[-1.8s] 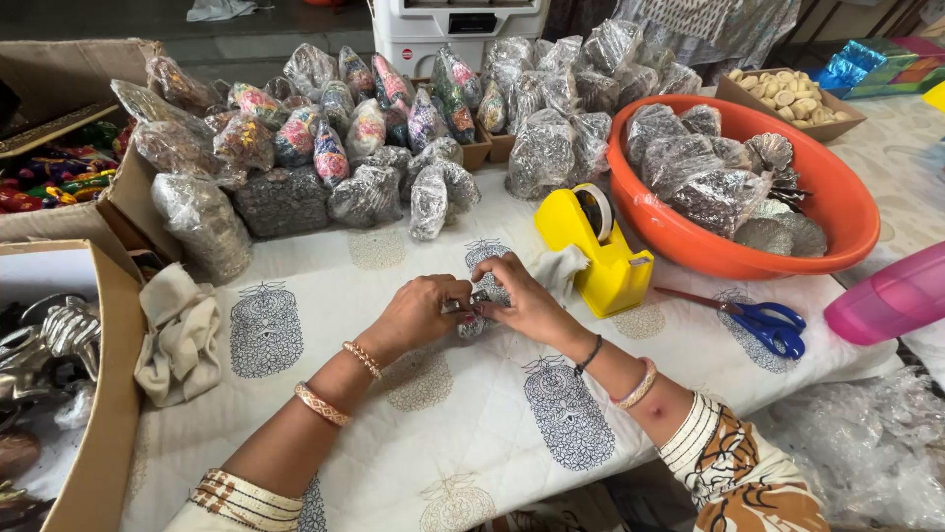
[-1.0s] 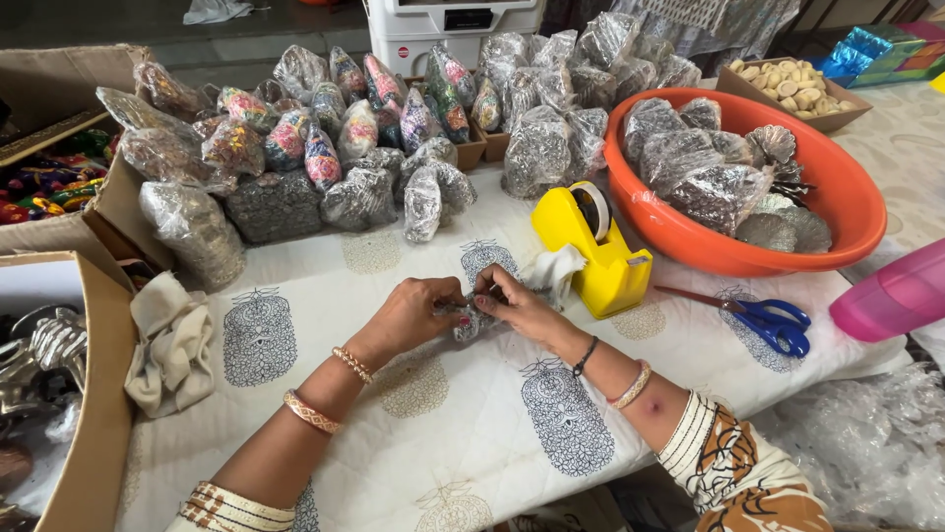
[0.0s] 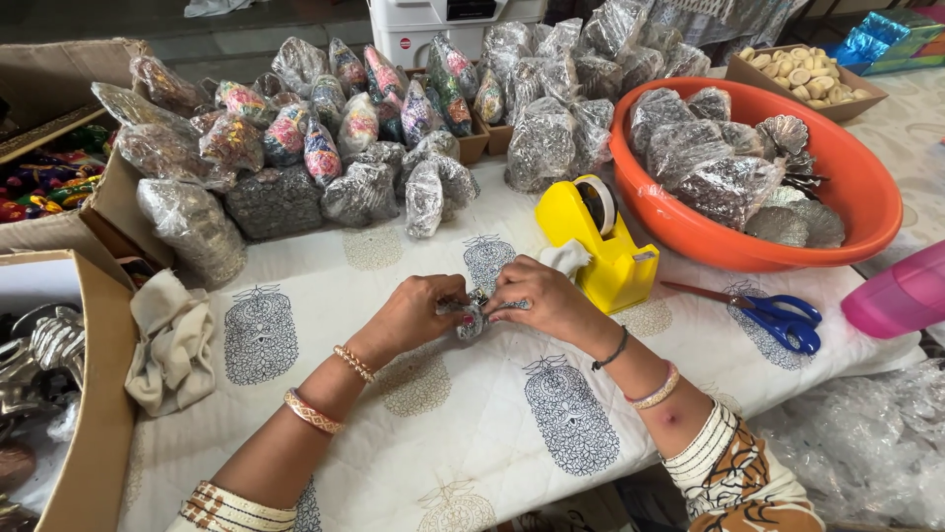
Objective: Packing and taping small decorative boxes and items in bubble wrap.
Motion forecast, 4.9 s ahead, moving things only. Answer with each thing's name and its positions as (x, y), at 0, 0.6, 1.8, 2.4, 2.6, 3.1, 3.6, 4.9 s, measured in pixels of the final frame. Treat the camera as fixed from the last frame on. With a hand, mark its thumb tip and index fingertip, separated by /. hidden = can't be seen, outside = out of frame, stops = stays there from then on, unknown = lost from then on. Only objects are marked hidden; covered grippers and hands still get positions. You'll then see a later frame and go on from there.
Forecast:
right hand: (495, 323)/(488, 311) (497, 310)/(507, 305) (486, 320)/(475, 311) (485, 321)/(474, 309) (478, 325)/(480, 313) (472, 330)/(479, 312) (496, 291)/(495, 287) (634, 243)/(641, 240)

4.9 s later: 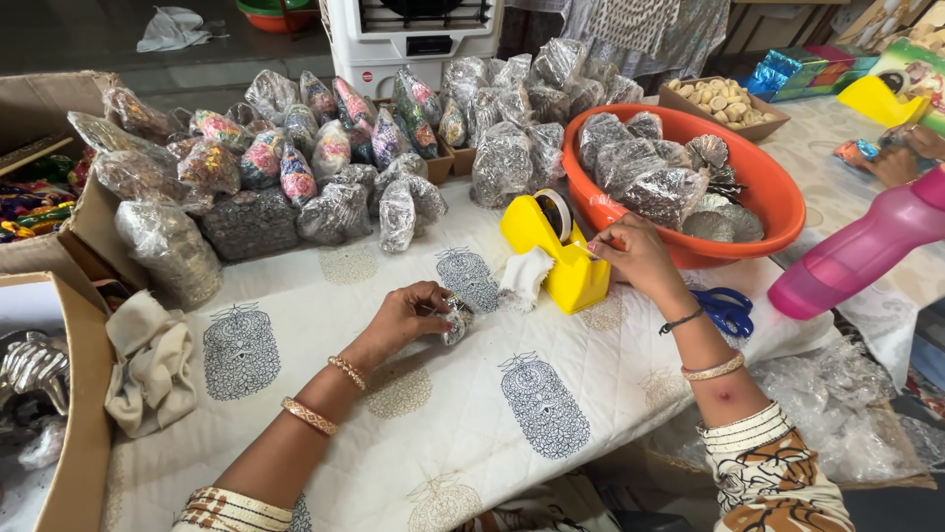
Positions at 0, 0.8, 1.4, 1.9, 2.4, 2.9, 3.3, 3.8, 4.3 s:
right hand: (591, 248)/(597, 245) (597, 247)/(601, 241) (605, 275)/(607, 269) (579, 300)/(581, 295) (453, 328)/(460, 319) (448, 323)/(457, 310) (449, 322)/(461, 297) (453, 323)/(460, 297) (469, 288)/(473, 283)

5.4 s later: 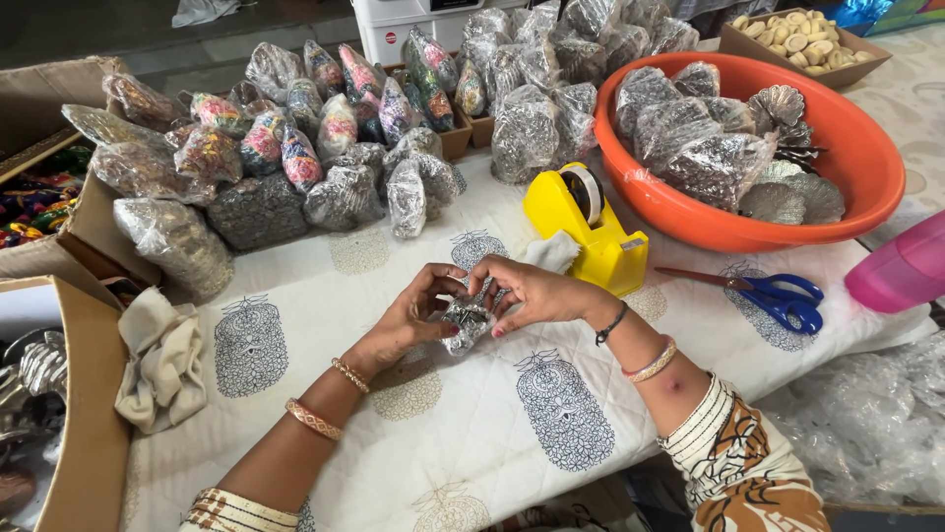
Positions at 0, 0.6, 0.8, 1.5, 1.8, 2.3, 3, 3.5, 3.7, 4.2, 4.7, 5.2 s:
small silver ornament in clear plastic wrap: (465, 322) (463, 323) (466, 322) (453, 306) (463, 302) (467, 305) (466, 312) (468, 312) (466, 305) (461, 311) stops
left hand: (456, 335)/(465, 276) (455, 332)/(466, 282) (456, 333)/(459, 281) (462, 327)/(454, 289) (457, 320)/(453, 283) (454, 313)/(454, 300) (464, 320)/(458, 292) (464, 314)/(469, 284) (457, 308)/(463, 279) (453, 312)/(462, 291) (455, 311)/(461, 297) (455, 307)/(449, 295)
right hand: (495, 335)/(471, 290) (480, 328)/(472, 288) (481, 333)/(465, 289) (466, 294)/(471, 290) (474, 288)/(476, 285) (468, 299)/(476, 292) (460, 315)/(477, 297) (462, 302)/(473, 296) (481, 305)/(483, 284) (480, 321)/(484, 306) (468, 316)/(465, 293) (465, 313)/(458, 299)

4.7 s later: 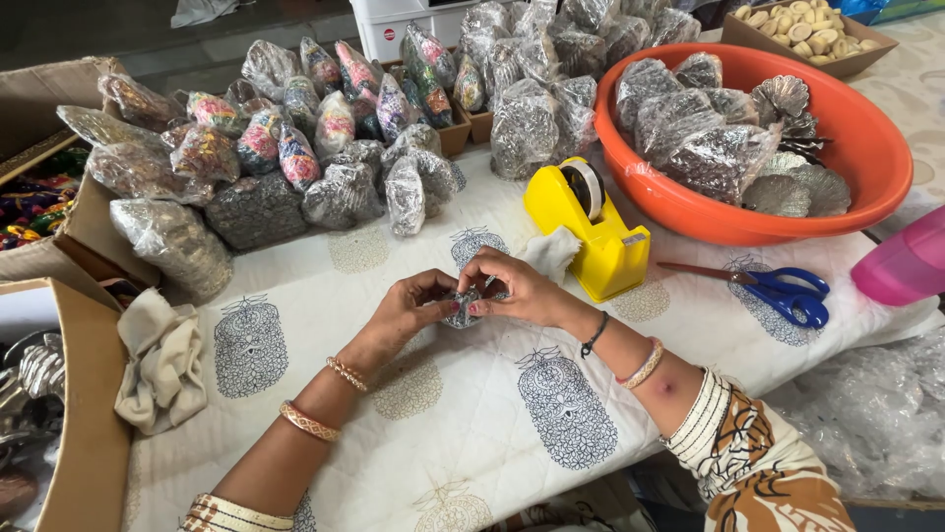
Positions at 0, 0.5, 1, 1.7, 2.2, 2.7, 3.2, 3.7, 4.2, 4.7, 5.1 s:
left hand: (456, 309)/(462, 295) (456, 305)/(450, 293) (456, 305)/(451, 293) (446, 305)/(449, 293) (450, 290)/(446, 284) (447, 310)/(433, 305) (454, 304)/(446, 282) (454, 303)/(443, 271) (446, 302)/(451, 284) (444, 302)/(450, 293) (451, 304)/(452, 299)

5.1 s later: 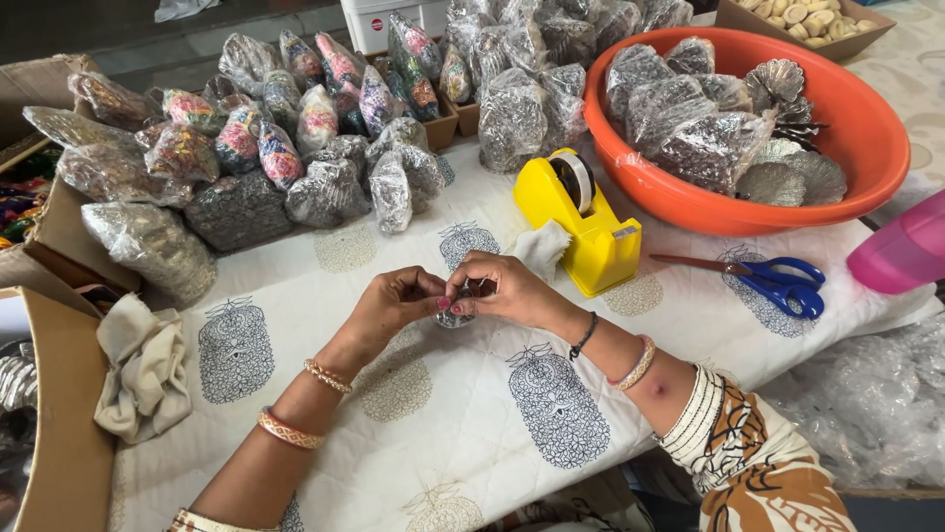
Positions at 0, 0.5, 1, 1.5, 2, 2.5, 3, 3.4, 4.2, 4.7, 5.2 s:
left hand: (443, 305)/(444, 299) (439, 307)/(440, 288) (440, 310)/(448, 296) (442, 308)/(447, 291) (441, 305)/(445, 289) (442, 307)/(449, 292) (444, 304)/(447, 291) (446, 302)/(447, 293) (459, 308)/(447, 293) stops
right hand: (454, 313)/(454, 298) (455, 313)/(454, 295) (458, 311)/(451, 291) (460, 304)/(451, 291) (459, 295)/(456, 290) (469, 269)/(464, 271) (468, 309)/(468, 284) (468, 305)/(472, 287) (473, 297)/(471, 286) (507, 237)/(504, 232) (640, 214)/(650, 212)

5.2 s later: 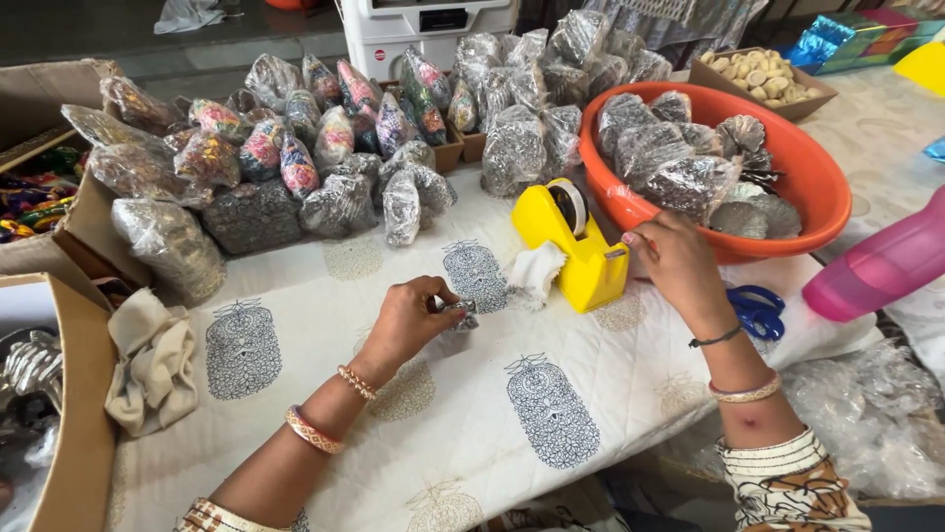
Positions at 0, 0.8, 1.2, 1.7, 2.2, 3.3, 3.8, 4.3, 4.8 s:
right hand: (626, 238)/(634, 237) (613, 238)/(621, 236) (625, 259)/(639, 241) (624, 269)/(627, 266) (623, 269)/(625, 267) (628, 275)/(630, 273) (615, 287)/(615, 288) (473, 332)/(479, 317) (469, 319)/(477, 302)

